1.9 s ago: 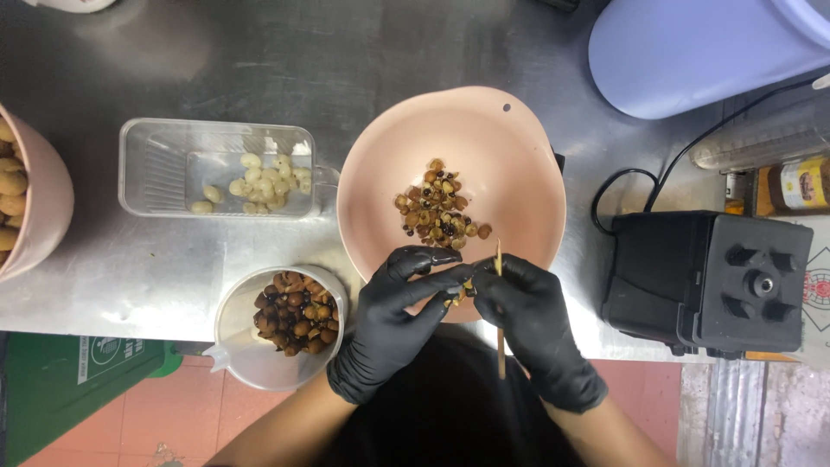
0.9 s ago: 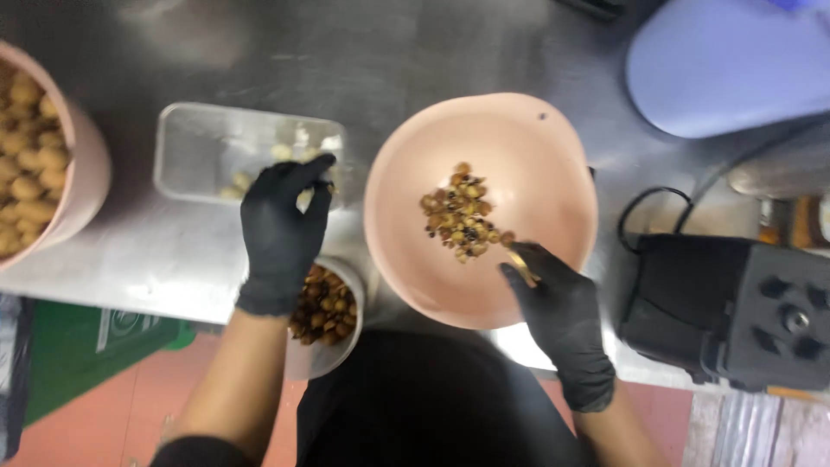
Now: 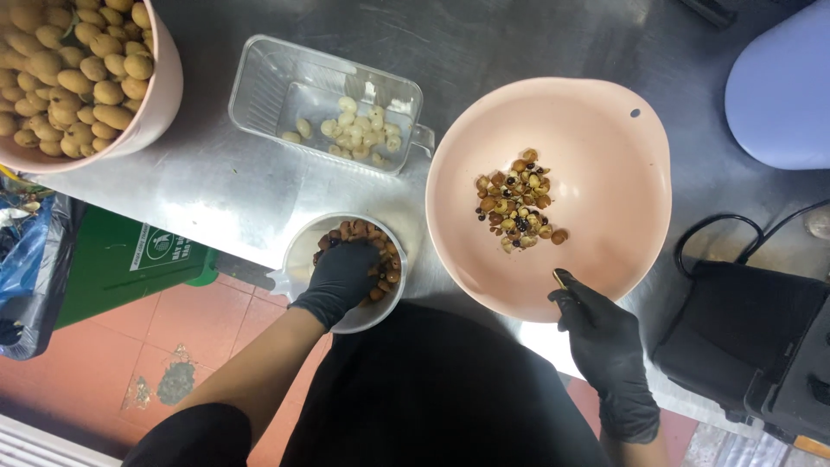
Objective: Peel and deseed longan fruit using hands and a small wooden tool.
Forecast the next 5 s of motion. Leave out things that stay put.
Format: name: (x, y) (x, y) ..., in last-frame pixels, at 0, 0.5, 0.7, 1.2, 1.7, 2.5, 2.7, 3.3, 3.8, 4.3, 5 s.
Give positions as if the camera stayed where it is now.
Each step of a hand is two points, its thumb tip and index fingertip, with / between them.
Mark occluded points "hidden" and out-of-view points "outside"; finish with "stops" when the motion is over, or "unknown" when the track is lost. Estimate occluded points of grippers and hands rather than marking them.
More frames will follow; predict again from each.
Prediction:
small wooden stick: (563, 284) (572, 324) (557, 340) (588, 350) (625, 361) (615, 347) (617, 360) (634, 364) (656, 353) (677, 343) hidden
longan fruit: hidden (417, 266) (473, 271) (521, 281) (539, 296) (554, 285) (562, 291) (570, 296) (589, 312) (569, 298) (566, 298)
left hand: (372, 270)/(375, 259) (410, 274)/(426, 259) (457, 273)/(478, 255) (511, 287)/(525, 259) (531, 308)/(544, 279) (556, 304)/(567, 273) (565, 303)/(571, 269) (558, 307)/(580, 278) (579, 323)/(604, 280) (554, 305)/(580, 284) (556, 288)/(576, 280)
right hand: (562, 301)/(559, 274) (541, 304)/(537, 273) (526, 316)/(523, 285) (550, 321)/(562, 290) (574, 326)/(583, 309) (579, 311)/(589, 298) (578, 322)/(589, 308) (595, 328)/(610, 308) (605, 344)/(608, 309) (615, 325)/(611, 295) (604, 318)/(598, 296)

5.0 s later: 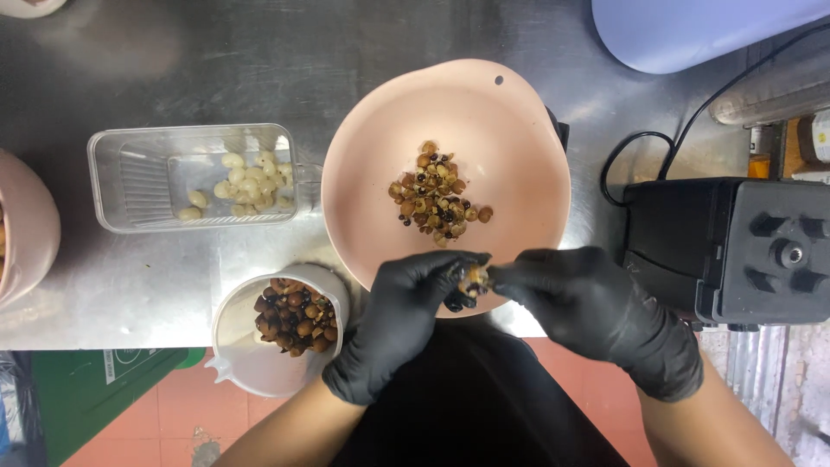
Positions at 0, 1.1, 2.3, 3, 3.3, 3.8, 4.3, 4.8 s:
small wooden stick: hidden (523, 261) (488, 268) (516, 292) (508, 306) (501, 301) (526, 297) (505, 289)
longan fruit: (475, 279) (474, 254) (462, 267) (463, 284) (452, 277) (458, 283) (455, 282) (440, 267)
left hand: (461, 273)/(479, 257) (453, 270)/(461, 235) (453, 286)/(460, 237) (450, 297)/(463, 259) (443, 287)/(451, 258) (447, 288)/(453, 264) (450, 296)/(462, 271) (428, 271)/(448, 250)
right hand: (508, 291)/(496, 271) (493, 278)/(498, 245) (471, 276)/(472, 249) (486, 269)/(478, 275) (473, 282)/(462, 273) (474, 285)/(469, 284) (488, 283)/(487, 270) (486, 282)/(489, 264)

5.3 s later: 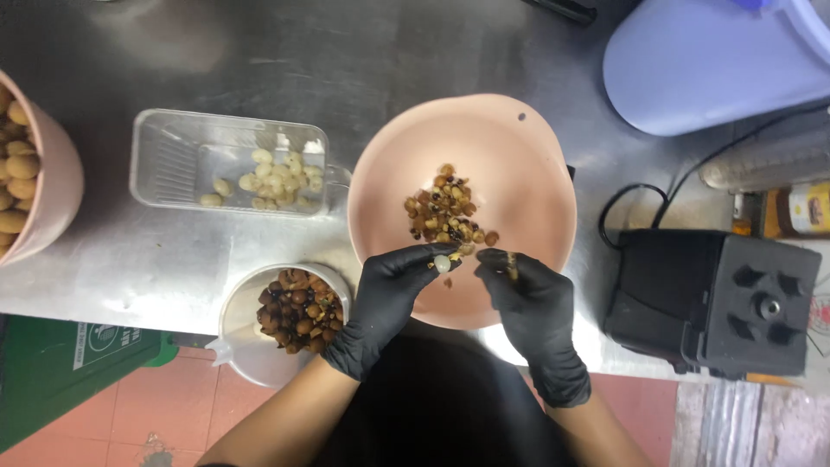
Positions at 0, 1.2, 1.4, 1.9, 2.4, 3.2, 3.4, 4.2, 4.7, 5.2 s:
small wooden stick: (514, 272) (506, 263) (502, 260) (455, 267) (513, 309) (472, 297) (510, 362) (524, 342) (480, 318) (549, 325)
longan fruit: hidden hidden hidden (373, 284) (439, 282) (459, 293) (447, 290) (469, 308) (462, 302) (464, 310)
left hand: (441, 264)/(451, 249) (313, 285)/(301, 280) (303, 277)/(300, 275) (367, 292)/(377, 265) (436, 295)/(443, 266) (450, 305)/(461, 269) (443, 301)/(450, 272) (463, 321)/(476, 290) (460, 320)/(465, 281) (456, 312)/(471, 286)
right hand: (486, 272)/(484, 256) (487, 270)/(496, 250) (492, 273)/(494, 255) (461, 279)/(457, 264) (469, 310)/(460, 281) (479, 315)/(473, 292) (488, 319)/(477, 291) (489, 323)/(482, 304) (488, 332)/(485, 300) (500, 330)/(488, 291)

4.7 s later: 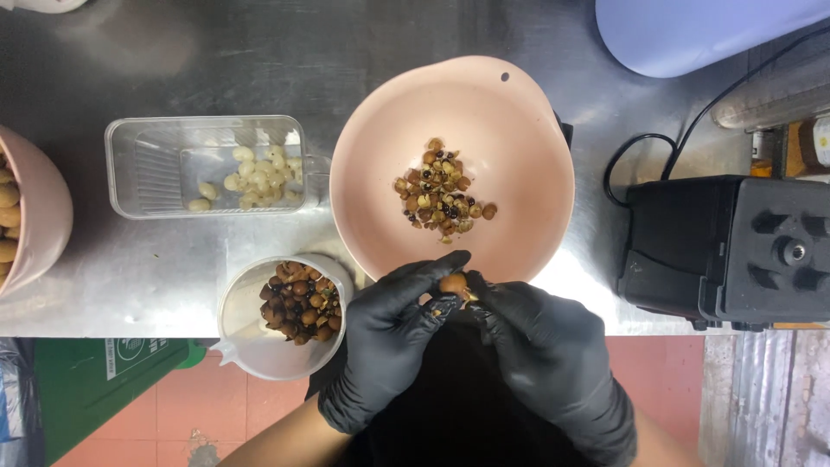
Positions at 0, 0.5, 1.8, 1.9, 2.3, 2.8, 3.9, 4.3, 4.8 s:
small wooden stick: (475, 300) (547, 303) (542, 326) (539, 323) (480, 278) (513, 307) (535, 295) (534, 307) (536, 326)
longan fruit: (454, 284) (458, 292) (452, 274) (458, 272) (458, 268) (471, 275) (466, 261) stops
left hand: (454, 303)/(455, 261) (449, 295)/(463, 266) (439, 280)/(449, 248) (448, 281)/(457, 247) (451, 279)/(454, 247) (457, 278)/(473, 255) (460, 276)/(465, 237) (461, 270)/(476, 244) (462, 282)/(479, 245)
right hand: (485, 313)/(477, 280) (496, 312)/(477, 273) (502, 301)/(492, 270) (506, 300)/(487, 265) (500, 310)/(489, 268) (502, 285)/(487, 275) (501, 283)/(488, 262) (504, 278)/(490, 282) (502, 272)/(494, 289)

